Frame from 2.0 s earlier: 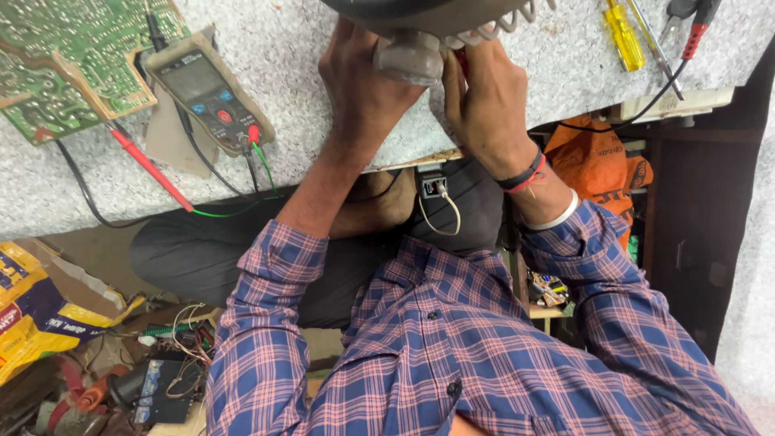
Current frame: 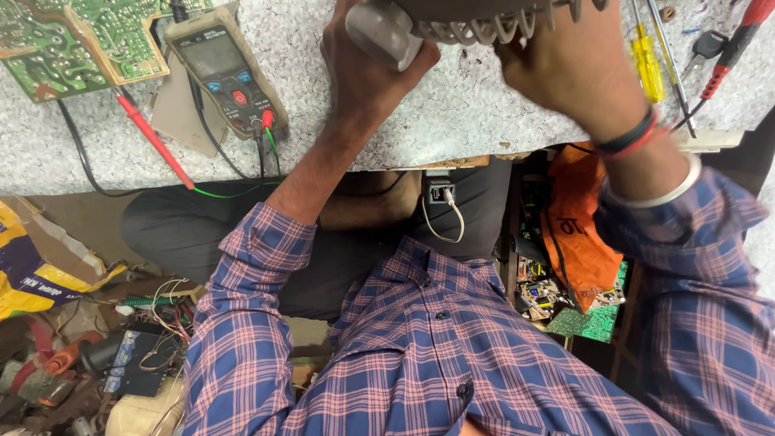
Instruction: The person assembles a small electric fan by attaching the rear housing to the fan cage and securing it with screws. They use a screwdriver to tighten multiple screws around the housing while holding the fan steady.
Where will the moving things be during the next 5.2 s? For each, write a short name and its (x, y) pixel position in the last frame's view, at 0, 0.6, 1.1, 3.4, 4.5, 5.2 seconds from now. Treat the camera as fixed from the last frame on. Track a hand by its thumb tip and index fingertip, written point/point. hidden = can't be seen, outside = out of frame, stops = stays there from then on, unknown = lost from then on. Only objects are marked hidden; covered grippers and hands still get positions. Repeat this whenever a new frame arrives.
grey electric fan: (466, 12) (463, 2) (458, 8) outside outside outside
red-handled screwdriver: hidden (482, 54) (492, 50) outside outside (505, 39)
left hand: (435, 44)/outside (446, 42)/outside (444, 45)/(410, 5) outside (407, 1)/outside (405, 8)/outside

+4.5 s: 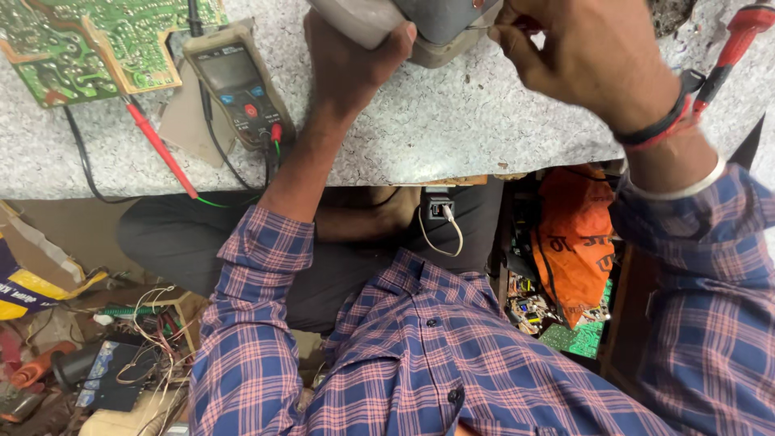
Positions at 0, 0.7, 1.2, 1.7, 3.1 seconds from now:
grey electric fan: (424, 18) (411, 10) (425, 30) hidden (480, 25)
red-handled screwdriver: (509, 28) (499, 67) hidden hidden hidden
left hand: (410, 29)/(389, 14) (408, 35)/(384, 2) (380, 10)/outside unknown
right hand: (502, 35)/(515, 36) (477, 47)/(492, 58) (552, 52)/(555, 57) (568, 57)/(574, 46) (552, 41)/(546, 29)

